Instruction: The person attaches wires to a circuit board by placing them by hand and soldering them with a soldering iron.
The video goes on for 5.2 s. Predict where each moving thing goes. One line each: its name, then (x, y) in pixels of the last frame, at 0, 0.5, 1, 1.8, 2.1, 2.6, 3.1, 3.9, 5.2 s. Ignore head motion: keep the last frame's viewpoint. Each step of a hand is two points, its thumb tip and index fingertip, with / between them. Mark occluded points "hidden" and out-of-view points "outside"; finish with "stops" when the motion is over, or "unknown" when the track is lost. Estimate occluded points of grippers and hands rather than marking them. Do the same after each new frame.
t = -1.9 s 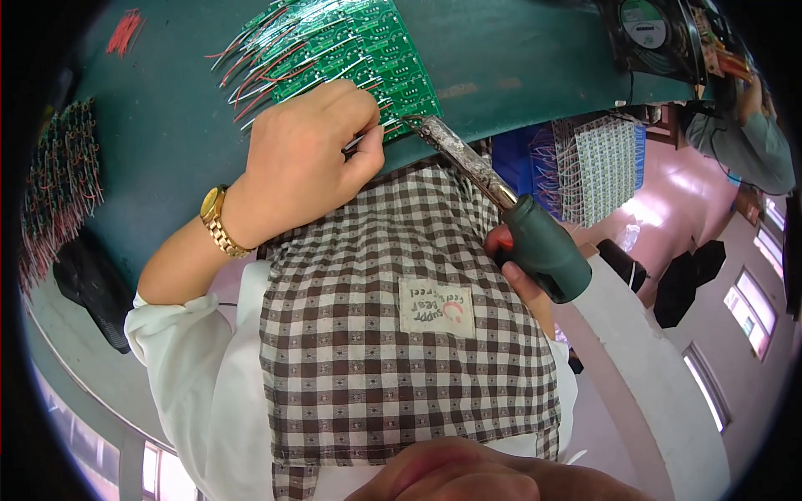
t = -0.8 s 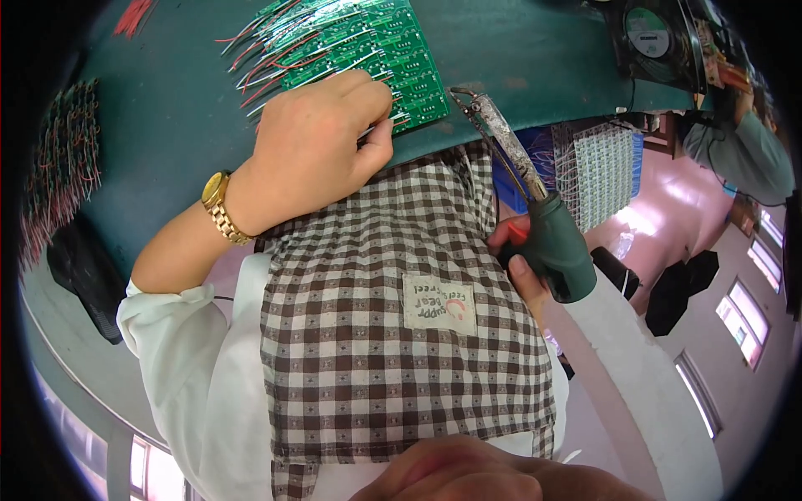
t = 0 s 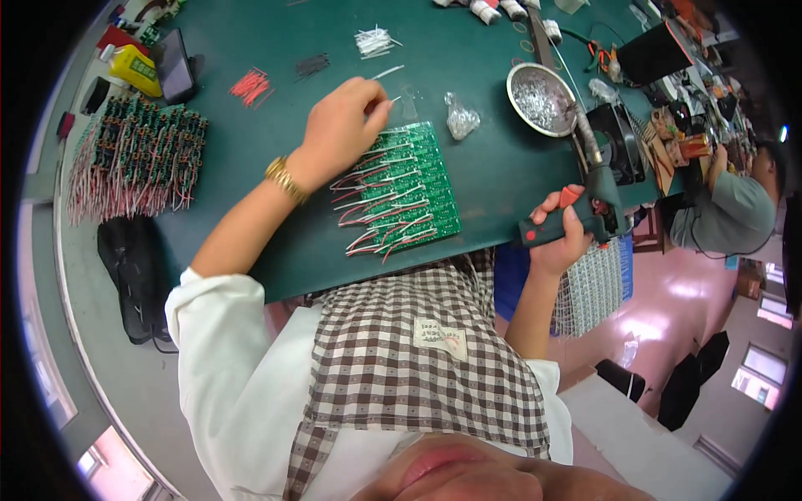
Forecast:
green soldering gun with red trigger: (599, 188) (598, 178) (654, 183) (598, 171) (530, 173) (492, 143) (471, 147) (467, 151) (487, 168)
small bunch of black wires: hidden hidden (372, 17) (358, 37) (410, 91) (411, 100) (404, 100) (403, 103) (401, 107)
left hand: (385, 110)/(380, 108) (331, 38)/(320, 32) (358, 21)/(359, 22) (353, 32)/(349, 32) (404, 92)/(399, 92) (409, 103)/(404, 103) (400, 104)/(395, 103) (399, 107)/(394, 106) (397, 112)/(390, 110)
right hand: (569, 210)/(571, 186) (574, 209)/(573, 183) (639, 208)/(633, 180) (577, 198)/(574, 174) (510, 211)/(509, 182) (478, 177)/(473, 153) (454, 172)/(454, 162) (449, 179)/(452, 168) (464, 200)/(467, 180)

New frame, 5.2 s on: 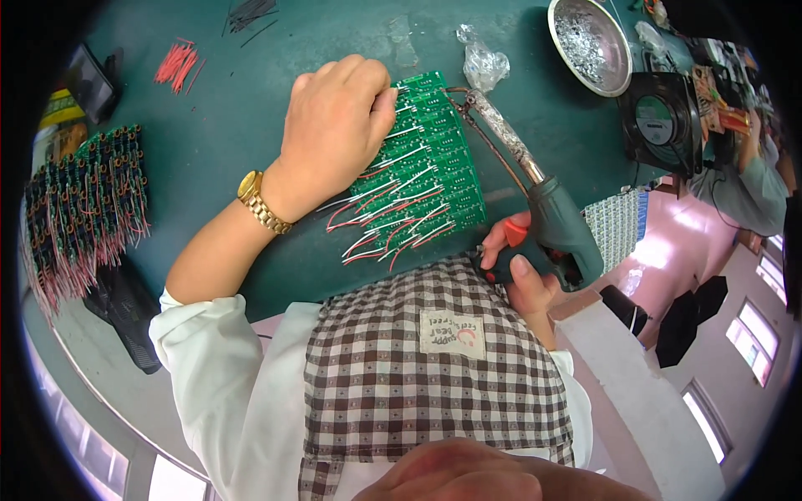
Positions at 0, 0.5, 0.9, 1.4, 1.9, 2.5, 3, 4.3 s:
green soldering gun with red trigger: (548, 200) (558, 213) (540, 206) (530, 201) (527, 200) (571, 212) (572, 220) (529, 235)
small bunch of black wires: (397, 88) (433, 111) (427, 105) (423, 101) (422, 102) (419, 106) (402, 116) (437, 133)
left hand: (390, 96)/(377, 96) (427, 119)/(410, 117) (423, 113)/(409, 113) (419, 108)/(404, 108) (416, 108)/(404, 109) (414, 112)/(400, 115) (407, 122)/(386, 119) (431, 141)/(420, 138)
right hand: (513, 261)/(513, 210) (528, 271)/(526, 222) (514, 261)/(509, 217) (503, 254)/(501, 225) (501, 252)/(500, 226) (528, 257)/(532, 210) (530, 265)/(540, 222) (502, 274)/(501, 258)

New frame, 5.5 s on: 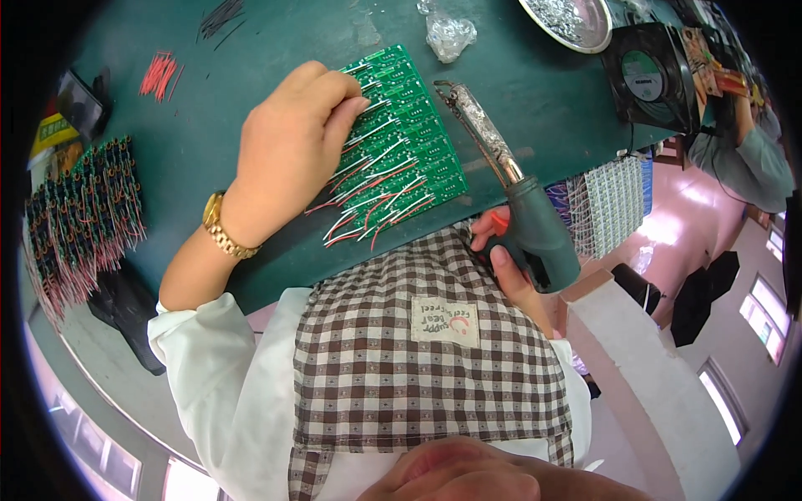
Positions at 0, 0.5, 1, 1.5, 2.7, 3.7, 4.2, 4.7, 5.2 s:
green soldering gun with red trigger: (526, 200) (527, 214) (529, 214) (535, 208) (514, 210) (511, 219) (517, 222) (502, 224) (510, 229)
small bunch of black wires: (365, 96) (395, 121) (393, 116) (414, 120) (399, 122) (389, 133) (381, 136) (381, 139) (375, 143)
left hand: (360, 104)/(350, 99) (395, 128)/(376, 126) (391, 125)/(369, 124) (402, 126)/(403, 117) (393, 131)/(374, 129) (385, 142)/(363, 137) (377, 145)/(358, 140) (375, 149)/(356, 143) (372, 152)/(353, 146)
right hand: (492, 246)/(490, 213) (497, 258)/(496, 227) (501, 259)/(497, 232) (508, 251)/(506, 228) (496, 262)/(489, 228) (485, 266)/(482, 244) (484, 268)/(481, 237) (477, 274)/(473, 237) (476, 278)/(478, 236)

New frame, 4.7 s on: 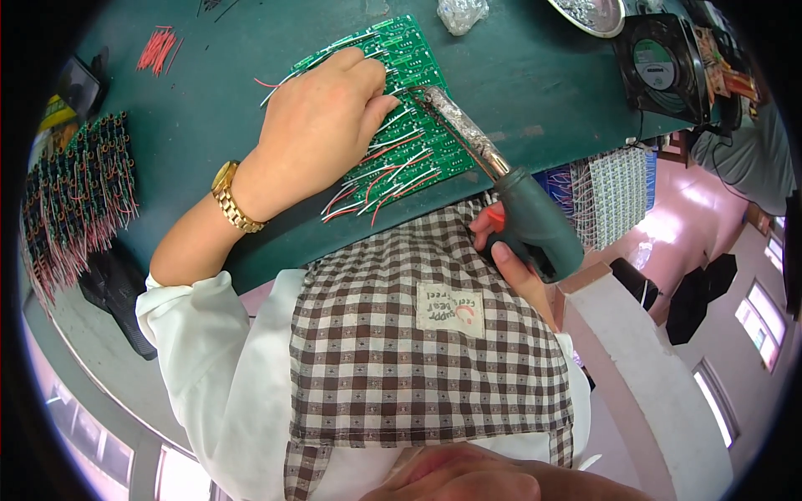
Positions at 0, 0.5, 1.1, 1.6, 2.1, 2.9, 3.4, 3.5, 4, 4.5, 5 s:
green soldering gun with red trigger: (519, 192) (527, 197) (693, 205) (645, 178) (566, 208) (538, 203) (553, 208) (559, 206) (540, 206) (550, 207) (549, 205)
small bunch of black wires: (392, 93) (386, 97) (406, 95) (395, 98) (435, 105) (426, 108) stops
left hand: (386, 103)/(365, 96) (382, 106)/(361, 100) (399, 106)/(377, 98) (395, 106)/(370, 102) (429, 114)/(409, 110) (417, 118)/(399, 115) stops
right hand: (490, 245)/(487, 205) (490, 249)/(492, 204) (634, 237)/(649, 182) (594, 217)/(603, 167) (541, 257)/(536, 210) (516, 251)/(514, 220) (526, 259)/(522, 218) (529, 258)/(523, 218) (518, 257)/(513, 226) (522, 259)/(516, 219) (522, 256)/(518, 210)

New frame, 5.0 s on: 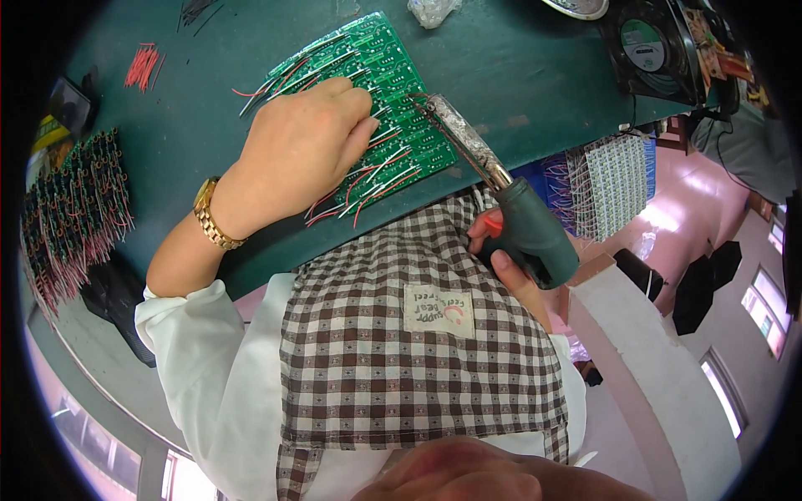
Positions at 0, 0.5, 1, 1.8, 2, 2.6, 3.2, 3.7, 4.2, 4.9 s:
green soldering gun with red trigger: (519, 200) (499, 229) (534, 234) (534, 224) (529, 223) (521, 224) (525, 223) (532, 244) (543, 241) (556, 226)
short black wire: hidden hidden hidden (414, 134) (411, 135) (406, 137) (400, 135) (357, 149) (357, 149) hidden
short black wire: hidden hidden hidden hidden hidden hidden hidden hidden outside (432, 145)
left hand: (368, 124)/(349, 121) (319, 147)/(297, 143) (181, 23)/(169, 25) (398, 144)/(394, 143) (396, 143)/(392, 142) (389, 143)/(386, 142) (382, 143)/(380, 140) (248, 53)/(243, 49) (187, 8)/(177, 10) (425, 149)/(422, 148)
right hand: (492, 257)/(486, 208) (465, 292)/(465, 236) (503, 302)/(498, 250) (512, 274)/(510, 245) (508, 273)/(505, 250) (503, 272)/(499, 245) (500, 276)/(498, 236) (498, 304)/(497, 248) (512, 301)/(511, 246) (531, 274)/(530, 242)

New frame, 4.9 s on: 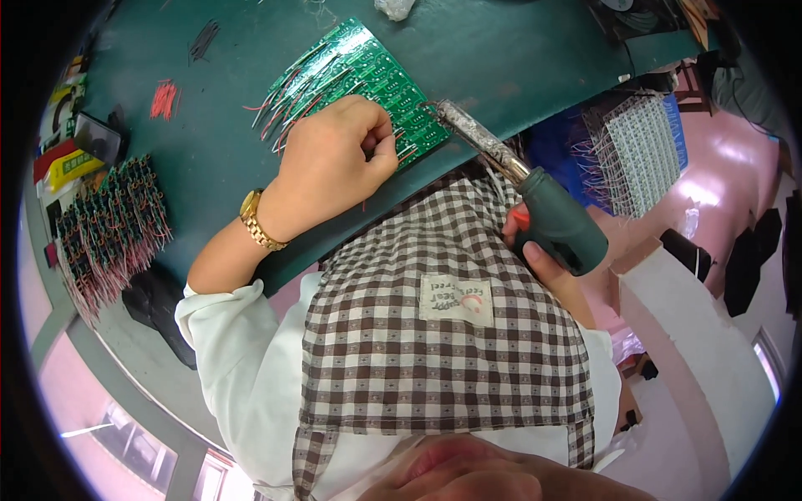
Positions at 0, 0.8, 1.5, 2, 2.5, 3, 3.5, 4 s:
green soldering gun with red trigger: (541, 193) (521, 200) (532, 197) (516, 216) (528, 204) (546, 191) stops
short black wire: (395, 132) (399, 135) (393, 137) (343, 158) hidden hidden hidden hidden
short black wire: hidden hidden hidden hidden (193, 54) (411, 142) (409, 145) (393, 147)
left hand: (385, 137)/(380, 136) (382, 142)/(377, 142) (378, 145)/(373, 143) (203, 62)/(203, 60) (190, 60)/(184, 59) (402, 150)/(409, 135) (391, 169)/(395, 162) (381, 154)/(375, 152)
right hand: (521, 246)/(515, 212) (512, 255)/(507, 222) (510, 247)/(504, 211) (490, 281)/(489, 229) (508, 264)/(503, 219) (527, 244)/(523, 207) (525, 245)/(523, 208) (528, 249)/(518, 211)

